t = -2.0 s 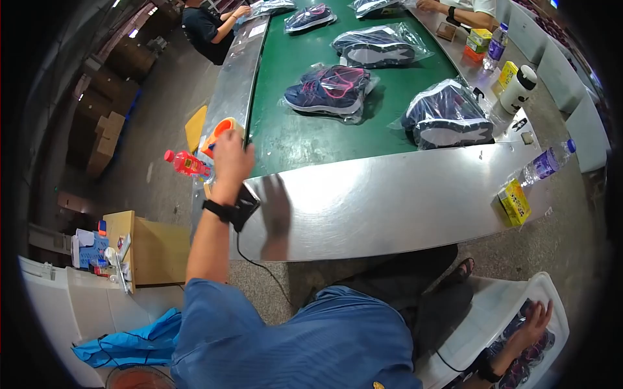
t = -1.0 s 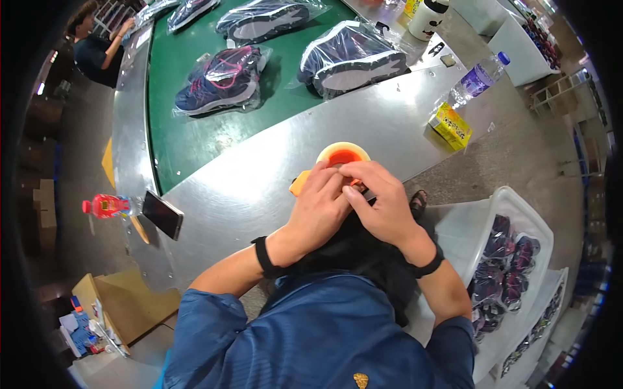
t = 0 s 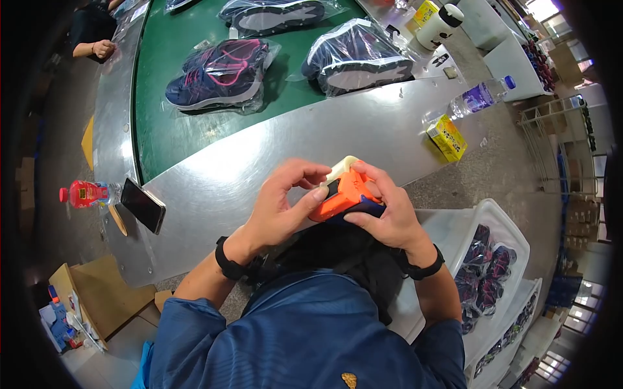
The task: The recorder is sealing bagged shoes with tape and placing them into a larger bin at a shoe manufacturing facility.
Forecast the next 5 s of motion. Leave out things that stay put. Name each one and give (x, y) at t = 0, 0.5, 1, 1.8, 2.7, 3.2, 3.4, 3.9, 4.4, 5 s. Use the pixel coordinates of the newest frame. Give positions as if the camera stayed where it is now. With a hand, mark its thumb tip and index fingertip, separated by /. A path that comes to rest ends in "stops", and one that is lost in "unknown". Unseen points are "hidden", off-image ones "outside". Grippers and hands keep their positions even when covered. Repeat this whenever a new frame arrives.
orange and blue tape dispenser: (346, 193) (341, 205) (348, 171) (114, 142) (120, 146) stops
strip of clear tape: hidden hidden (285, 186) (295, 201) (354, 200) (438, 221) (438, 222) (437, 224) (438, 212) (436, 226)
bagged pair of navy sneakers: (357, 58) (357, 58) (357, 58) (357, 58) (357, 58) (357, 58) (347, 38) (364, 44) (323, 108) (371, 132)
left hand: (319, 190)/(325, 171) (306, 185)/(310, 186) (281, 212)/(278, 202) (292, 187)/(298, 186) (343, 193)/(351, 189) (431, 74)/(434, 50) (412, 67)/(407, 53) (386, 83)/(392, 80) (348, 176)/(347, 188) (304, 216)/(362, 196)
right hand: (346, 219)/(357, 164) (341, 229)/(348, 170) (346, 179)/(369, 131) (125, 151)/(105, 136) (358, 212)/(350, 191) (444, 216)/(443, 220) (437, 237)/(437, 240) (440, 226)/(439, 229) (438, 218)/(441, 217) (437, 234)/(437, 234)

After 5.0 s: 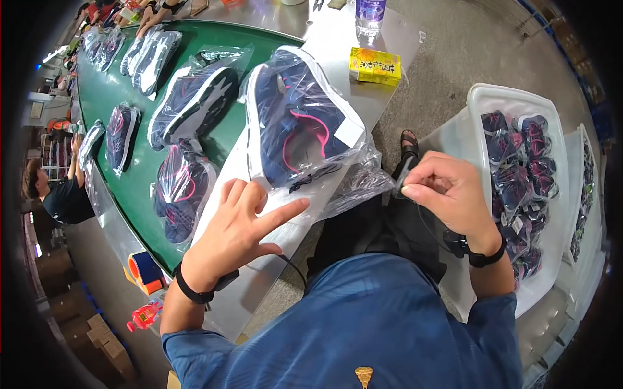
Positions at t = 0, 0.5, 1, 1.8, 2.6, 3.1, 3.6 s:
strip of clear tape: (402, 178) (306, 238) hidden hidden hidden hidden hidden
bagged pair of navy sneakers: (302, 122) (294, 115) (289, 112) (286, 106) (275, 166) (278, 158) (378, 190)
left hand: (276, 246)/(301, 205) (276, 142)/(261, 161) (261, 148)/(253, 143) (273, 151)/(237, 129) (200, 207)/(202, 181) (244, 191)/(229, 144) (321, 226)/(326, 196)
right hand: (408, 187)/(410, 185) (329, 257)/(333, 243) (278, 155)/(282, 140) (270, 80)/(275, 68) (342, 92)/(339, 56) (313, 178)/(324, 141) (433, 213)/(432, 174)

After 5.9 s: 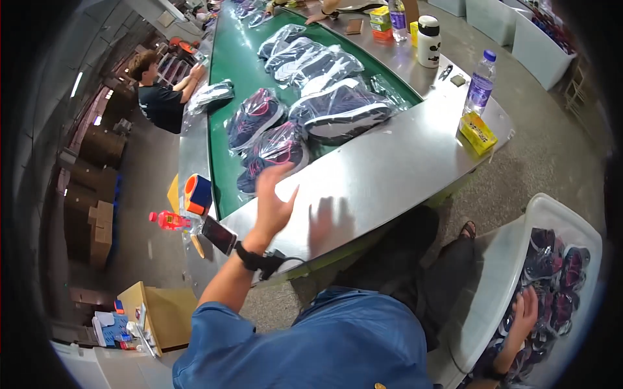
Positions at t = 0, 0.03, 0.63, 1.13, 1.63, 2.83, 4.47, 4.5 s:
orange and blue tape dispenser: (198, 194) (198, 194) (198, 194) (198, 194) (198, 194) (198, 194) (211, 196) (217, 187)
bagged pair of navy sneakers: (275, 156) (275, 156) (262, 145) (246, 139) (281, 157) hidden hidden hidden
bagged pair of navy sneakers: (343, 110) (343, 110) (343, 110) (343, 110) (343, 110) (334, 120) (335, 171) (335, 171)
left hand: (309, 192)/(303, 173) (294, 185)/(286, 167) (288, 146)/(275, 140) (269, 140)/(253, 143) (265, 187)/(258, 181) (340, 148)/(331, 120) (206, 183)/(197, 178) (209, 175)/(202, 168)
right hand: (525, 304)/(532, 293) (526, 295)/(533, 282) (388, 122)/(397, 115) (382, 158)/(385, 146) (329, 195)/(319, 155) (517, 233)/(537, 208) (436, 219)/(446, 184) (439, 217)/(449, 183)

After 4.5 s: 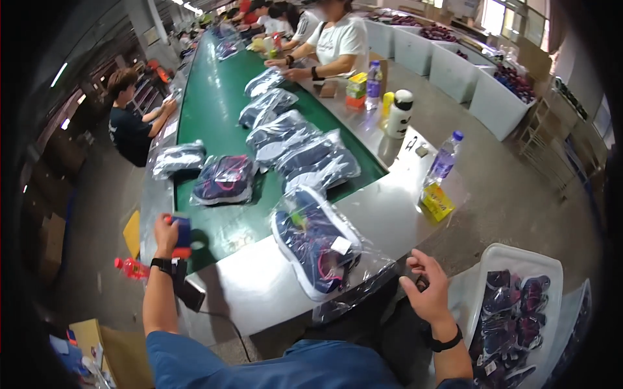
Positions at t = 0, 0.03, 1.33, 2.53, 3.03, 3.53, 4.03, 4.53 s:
orange and blue tape dispenser: (179, 236) (188, 229) (437, 275) (436, 288) (422, 183) (407, 193) (409, 197) (409, 197)
strip of clear tape: hidden hidden hidden (393, 266) (390, 274) (386, 280) (384, 286) (406, 286)
left hand: (175, 222)/(167, 214) (181, 215)/(174, 206) (385, 264)/(389, 235) (364, 240)/(367, 239) (352, 302)/(356, 297) (340, 275)/(339, 267) (365, 313)/(361, 280) (319, 326)/(324, 320)
right hand: (404, 280)/(415, 252) (407, 279)/(418, 251) (441, 300)/(451, 268) (430, 298)/(448, 256) (419, 190)/(433, 176) (394, 204)/(400, 182) (397, 293)/(398, 290) (417, 293)/(419, 294)

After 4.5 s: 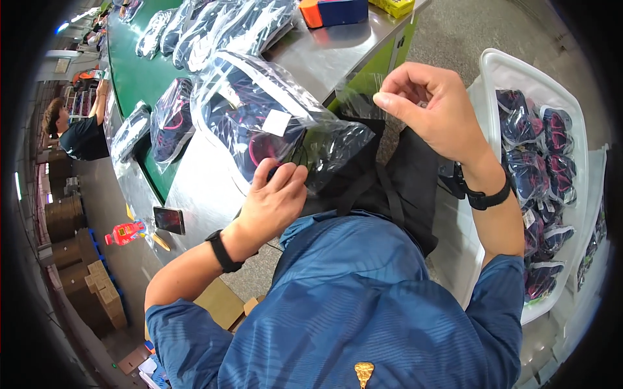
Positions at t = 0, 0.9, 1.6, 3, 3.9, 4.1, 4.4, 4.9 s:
bagged pair of navy sneakers: (258, 117) (230, 91) (250, 102) (246, 81) (231, 95) (230, 107) (246, 111) (382, 134)
strip of clear tape: (360, 95) (256, 167) (295, 114) hidden hidden hidden hidden hidden
left hand: (294, 198)/(296, 187) (237, 131)/(228, 137) (265, 179)/(272, 168) (265, 139)/(241, 131) (211, 123)/(203, 109) (214, 148)/(197, 118) (257, 138)/(256, 105) (315, 129)/(341, 133)
right hand: (381, 101)/(388, 103) (270, 156)/(281, 136) (293, 118)/(312, 110) (273, 89)/(296, 77) (237, 100)/(276, 70) (223, 129)/(252, 70) (240, 217)/(240, 168) (406, 170)/(422, 116)

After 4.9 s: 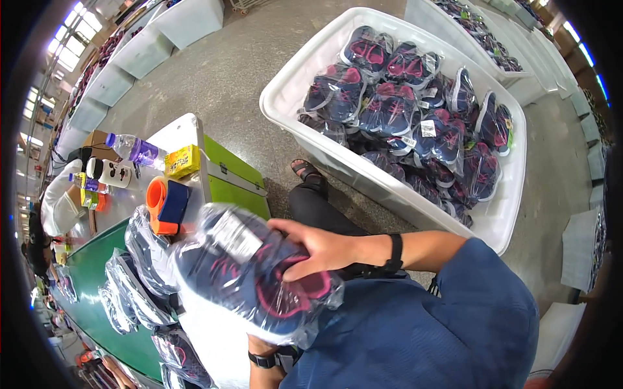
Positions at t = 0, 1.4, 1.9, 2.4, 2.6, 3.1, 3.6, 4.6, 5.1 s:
bagged pair of navy sneakers: (151, 248) (160, 243) (160, 243) (121, 267) (165, 291) (164, 287) (185, 274) (308, 213) (467, 148)
bagged pair of navy sneakers: (139, 287) (126, 306) (132, 295) (150, 363) (175, 383) (219, 346) (232, 366) (256, 290) (402, 126)
left hand: (237, 298)/(254, 277) (152, 312)/(142, 314) (158, 287)/(133, 292) (178, 387)/(167, 366) (259, 366)/(252, 349) (220, 369)/(212, 365) outside/(261, 381) (210, 317)/(226, 294) (376, 96)/(355, 88)
right hand: (287, 280)/(265, 226) (173, 253)/(174, 237) (155, 252)/(160, 247) (154, 273)/(128, 254) (173, 249)/(146, 255) (172, 292)/(163, 256) (203, 256)/(177, 244) (361, 183)/(342, 186) (497, 162)/(486, 145)

